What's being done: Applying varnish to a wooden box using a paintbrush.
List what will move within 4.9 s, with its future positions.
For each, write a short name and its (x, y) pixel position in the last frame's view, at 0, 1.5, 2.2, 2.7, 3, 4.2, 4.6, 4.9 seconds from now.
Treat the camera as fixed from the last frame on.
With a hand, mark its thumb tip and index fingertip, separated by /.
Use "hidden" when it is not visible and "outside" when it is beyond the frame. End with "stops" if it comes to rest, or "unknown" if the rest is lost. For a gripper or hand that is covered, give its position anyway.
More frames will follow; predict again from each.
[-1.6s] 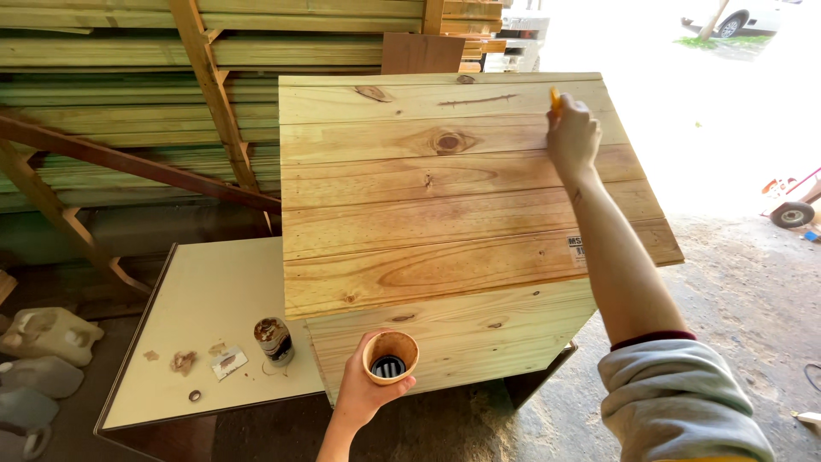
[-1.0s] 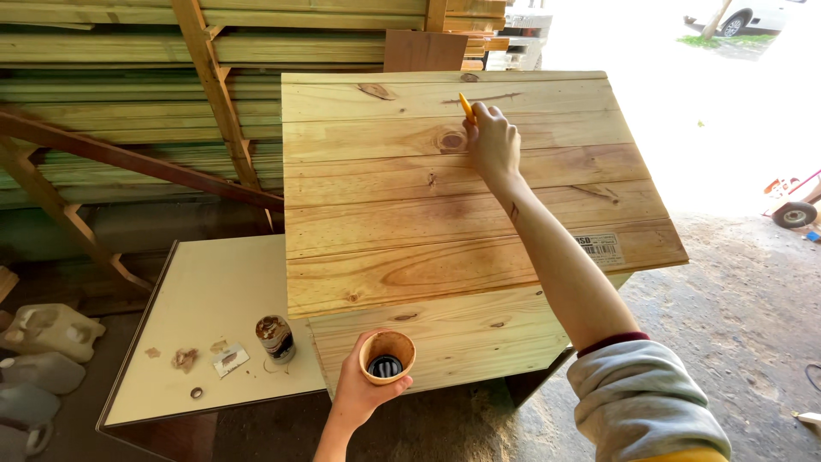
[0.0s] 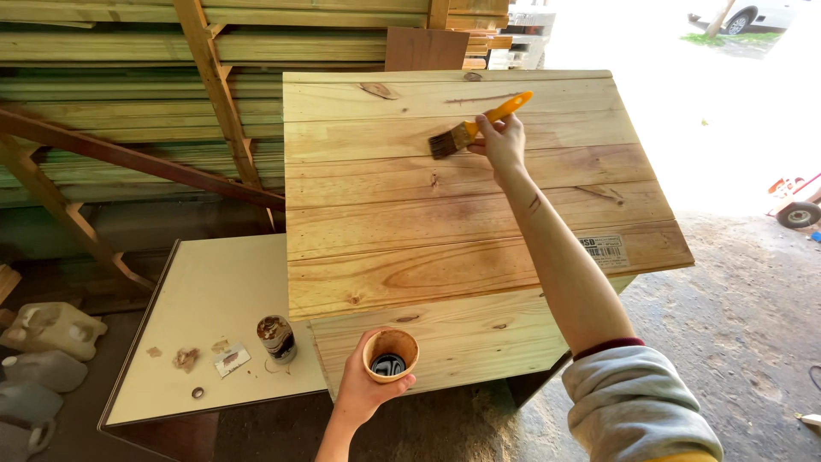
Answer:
paintbrush with yellow-orange handle: (477, 127) (533, 125) (619, 120) (574, 115) (592, 122) (553, 123) (616, 126) (668, 121)
paper cup of varnish: (390, 357) (403, 354) (404, 350) (407, 351) (408, 353) (414, 351) stops
left hand: (415, 374)/(397, 334) (428, 373)/(409, 331) (430, 369)/(411, 327) (433, 371)/(412, 329) (434, 371)/(412, 330) (440, 367)/(418, 329) stops
right hand: (478, 115)/(483, 116) (535, 115)/(541, 115) (620, 108)/(633, 106) (582, 100)/(588, 102) (597, 108)/(604, 108) (557, 110)/(563, 112) (620, 117)/(630, 116) (666, 115)/(678, 111)

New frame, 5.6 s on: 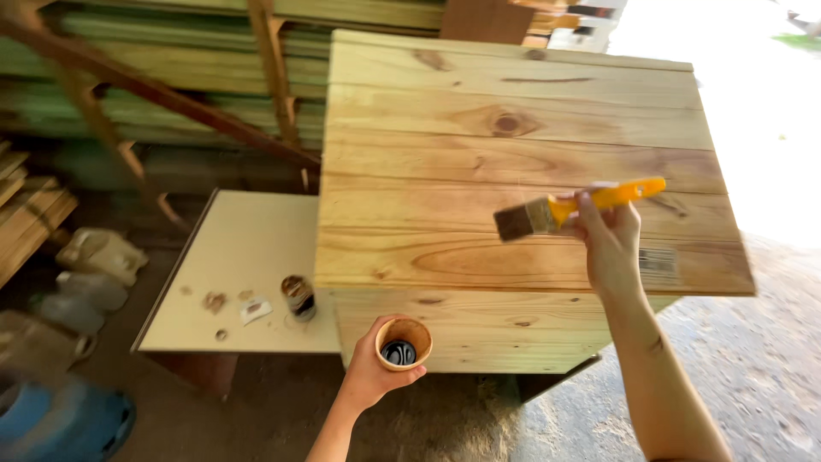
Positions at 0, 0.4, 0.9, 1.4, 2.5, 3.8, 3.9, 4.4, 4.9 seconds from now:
paintbrush with yellow-orange handle: (577, 207) (441, 310) (382, 365) (338, 361) (288, 328) (202, 344) (206, 334) (241, 324) (257, 327)
paper cup of varnish: (403, 345) (324, 384) (266, 406) (267, 381) (274, 334) (258, 319) (258, 319) (263, 324) (261, 326)
left hand: (424, 367)/(407, 322) (349, 404)/(324, 360) (293, 411)/(263, 382) (288, 389)/(260, 364) (277, 351)/(266, 318) (214, 335)/(223, 340) (207, 326)/(218, 332) (241, 317)/(242, 318) (264, 321)/(263, 322)
right hand: (579, 195)/(579, 191) (442, 307)/(439, 302) (383, 359)/(378, 360) (341, 363)/(336, 363) (288, 330)/(286, 328) (304, 370)/(308, 361) (306, 373)/(316, 358) (272, 362)/(290, 323) (269, 358)/(281, 327)

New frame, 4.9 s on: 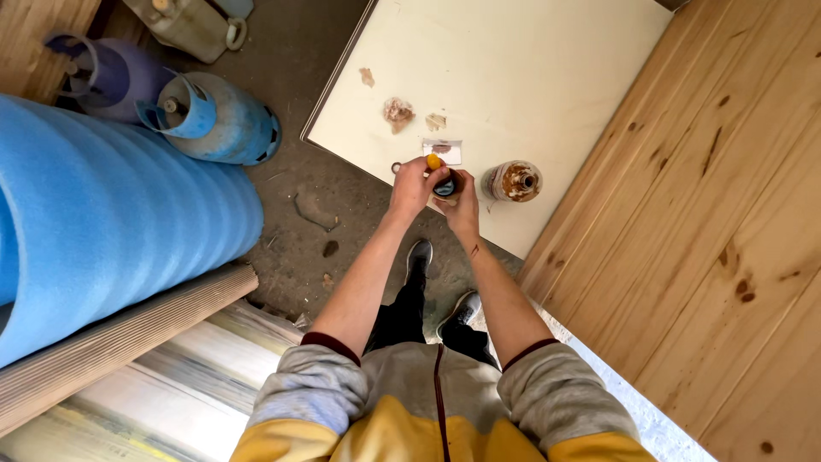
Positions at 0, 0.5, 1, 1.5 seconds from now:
left hand: (447, 169)/(444, 166) (443, 173)/(440, 172) (443, 165)/(439, 166) (442, 185)/(448, 175)

